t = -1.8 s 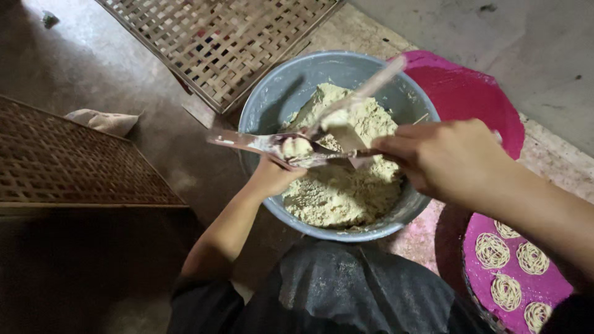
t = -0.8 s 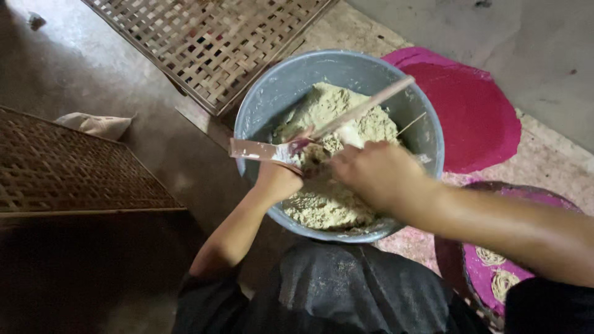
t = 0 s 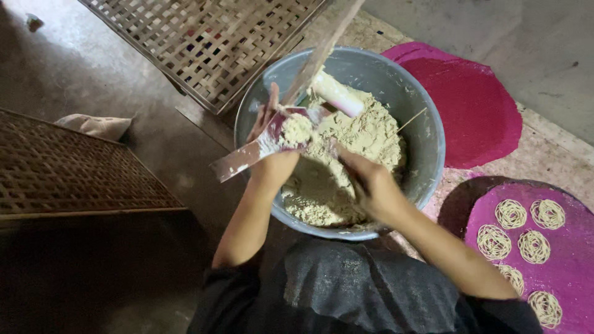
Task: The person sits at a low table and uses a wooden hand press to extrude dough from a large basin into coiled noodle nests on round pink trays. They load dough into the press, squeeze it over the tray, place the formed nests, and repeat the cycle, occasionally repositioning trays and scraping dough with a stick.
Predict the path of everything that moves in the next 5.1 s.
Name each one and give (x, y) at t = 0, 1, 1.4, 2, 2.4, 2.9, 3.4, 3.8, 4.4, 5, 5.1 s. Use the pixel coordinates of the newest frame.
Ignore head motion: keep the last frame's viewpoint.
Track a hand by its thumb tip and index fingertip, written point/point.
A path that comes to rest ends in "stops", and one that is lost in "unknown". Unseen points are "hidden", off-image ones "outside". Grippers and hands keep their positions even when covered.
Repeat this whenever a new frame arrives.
wooden hand press: (290, 121) (296, 122) (340, 129) (329, 190) (330, 168) (476, 232) outside outside (576, 325) (556, 300) (562, 292)
flat brown scraping stick: (336, 153) (358, 155) (335, 194) stops
magenta mesh sheet with noodle nests: (534, 252) (534, 252) (534, 252) (534, 252) (534, 252) (534, 252) (540, 253) (510, 242) (526, 250) stops
round dark basket tray: (531, 255) (531, 255) (531, 255) (531, 255) (531, 255) (531, 255) (533, 255) (504, 242) (521, 249) stops
left hand: (303, 133)/(291, 104) (308, 136)/(274, 84) (312, 174)/(329, 154) (343, 198)/(346, 169) (325, 192)/(331, 157) (467, 250)/(461, 233) (418, 257)/(415, 227) (440, 176)/(453, 166) (549, 243)/(592, 234) (509, 212)/(528, 216) (513, 207)/(534, 214)
right hand: (354, 180)/(335, 141) (385, 167)/(365, 158) (403, 136)/(402, 82) (371, 210)/(360, 179) (373, 234)/(352, 207) outside/(462, 282) outside outside outside outside outside

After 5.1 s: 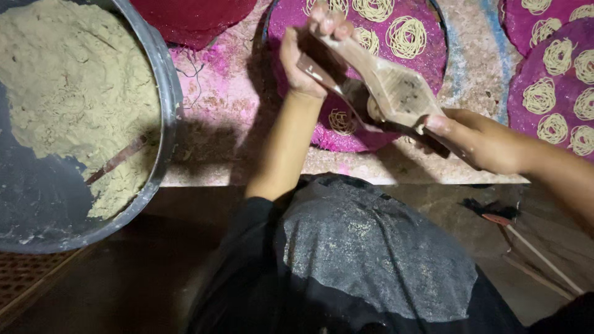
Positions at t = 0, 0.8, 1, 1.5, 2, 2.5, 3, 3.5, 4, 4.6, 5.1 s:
wooden hand press: (385, 95) (388, 81) (387, 76) (425, 72) (441, 79) (414, 66) (410, 53) (419, 50) (440, 48) (456, 59) (450, 49)
left hand: (284, 33)/(310, 25) (335, 50)/(355, 70) (331, 85)/(343, 88) (327, 110)/(342, 92) (330, 91)/(344, 65) outside outside outside (355, 80)/(364, 43) outside outside
right hand: (425, 122)/(426, 127) (433, 110)/(416, 100) (430, 106)/(411, 97) (468, 110)/(428, 106) (474, 118)/(441, 121) (456, 93)/(448, 118) (450, 84)/(439, 107) (459, 78)/(445, 100) (477, 82)/(460, 106) (497, 84)/(478, 117) (489, 76)/(477, 113)

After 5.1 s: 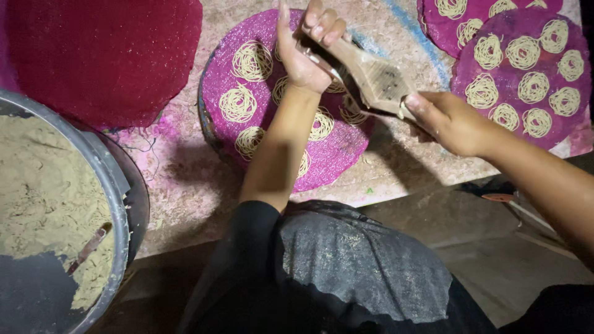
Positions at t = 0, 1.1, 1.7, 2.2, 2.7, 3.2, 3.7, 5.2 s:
wooden hand press: (369, 79) (412, 65) (347, 137) (348, 135) (359, 117) (426, 97) (428, 145) (259, 256)
round crimson mesh sheet: (104, 56) (104, 56) (104, 56) (104, 56) (104, 56) (104, 56) (98, 35) (271, 98)
left hand: (285, 8)/(308, 31) (325, 77)/(325, 48) (259, 87)/(286, 105) (259, 88)/(285, 104) (313, 84)/(341, 98) (264, 149)/(254, 118) (177, 84)/(156, 48) (262, 249)/(261, 221)
right hand: (411, 96)/(417, 126) (449, 94)/(441, 118) (385, 151)/(385, 159) (384, 147)/(393, 163) (402, 134)/(410, 152) (445, 135)/(425, 150) (422, 179)/(401, 165) (311, 240)/(282, 203)

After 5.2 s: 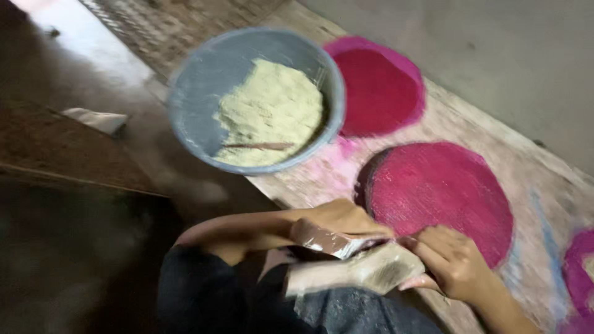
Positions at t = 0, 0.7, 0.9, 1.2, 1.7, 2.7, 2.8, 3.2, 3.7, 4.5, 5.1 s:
wooden hand press: (357, 260) (230, 137) (246, 115) (199, 87) (196, 92) (230, 109) (231, 105) (217, 102) (210, 90) (202, 85) (211, 98)
flat brown scraping stick: (257, 146) (255, 149) (255, 150) (255, 151) (270, 131) (255, 97) (236, 99) (215, 86) (232, 86) (235, 78) (233, 91)
left hand: (372, 256)/(385, 242) (195, 142)/(222, 149) (230, 136)/(239, 140) (208, 109)/(208, 109) (207, 112)/(204, 109) (236, 126)/(233, 94) (235, 122)/(236, 100) (219, 119)/(218, 94) (219, 109)/(216, 88) (216, 108)/(210, 84) (220, 117)/(219, 94)
right hand: (405, 288)/(411, 246) (300, 115)/(284, 101) (280, 95)/(271, 67) (279, 159)/(280, 148) (291, 156)/(283, 145) (276, 104)/(283, 104) (259, 114)/(259, 109) (258, 99)/(251, 88) (287, 92)/(276, 88) (284, 88)/(279, 85) (281, 106)/(274, 101)

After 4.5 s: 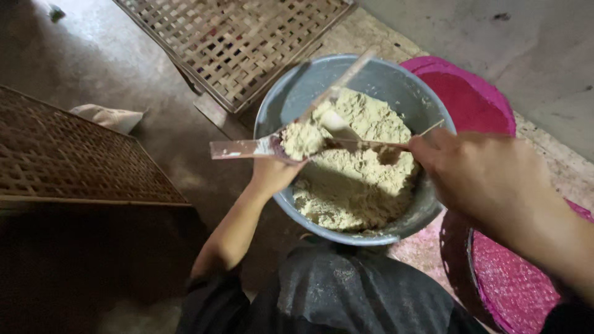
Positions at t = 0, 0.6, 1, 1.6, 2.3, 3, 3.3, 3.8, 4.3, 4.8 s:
wooden hand press: (299, 132) (312, 150) (309, 148) (298, 138) (306, 119) (483, 249) (540, 330) outside outside (592, 326)
flat brown scraping stick: (369, 144) (368, 161) (368, 164) (356, 160) (339, 161) (341, 187) (342, 197) stops
left hand: (314, 158)/(309, 132) (319, 170)/(324, 147) (313, 158)/(316, 137) (302, 150)/(302, 131) (315, 140)/(301, 102) (423, 261)/(438, 230) (495, 300)/(496, 281) outside (559, 260)/outside (565, 247)/outside
right hand: (434, 162)/(416, 151) (431, 184)/(412, 171) (420, 183)/(408, 172) (399, 180)/(379, 163) (353, 181)/(345, 157) outside outside outside outside outside

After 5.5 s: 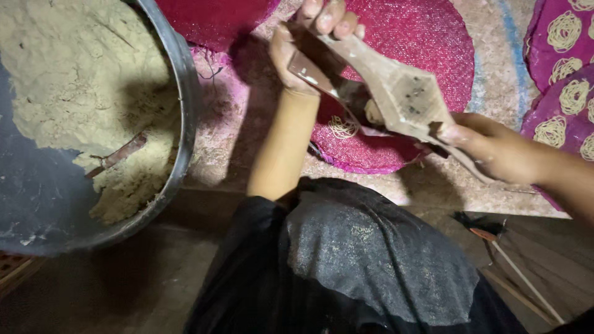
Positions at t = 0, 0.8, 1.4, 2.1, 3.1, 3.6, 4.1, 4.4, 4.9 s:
wooden hand press: (392, 97) (397, 91) (385, 107) (377, 47) (367, 26) (387, 54) outside outside outside
left hand: (280, 32)/(309, 20) (324, 51)/(349, 73) (251, 42)/(312, 16) outside (302, 35)/(324, 33) outside outside outside outside
right hand: (445, 131)/(430, 135) (455, 123)/(428, 124) (458, 133)/(414, 136) (428, 69)/(421, 93) (421, 50)/(404, 59) (445, 67)/(421, 101) (444, 5)/(433, 53) outside/(421, 40) outside/(434, 14)

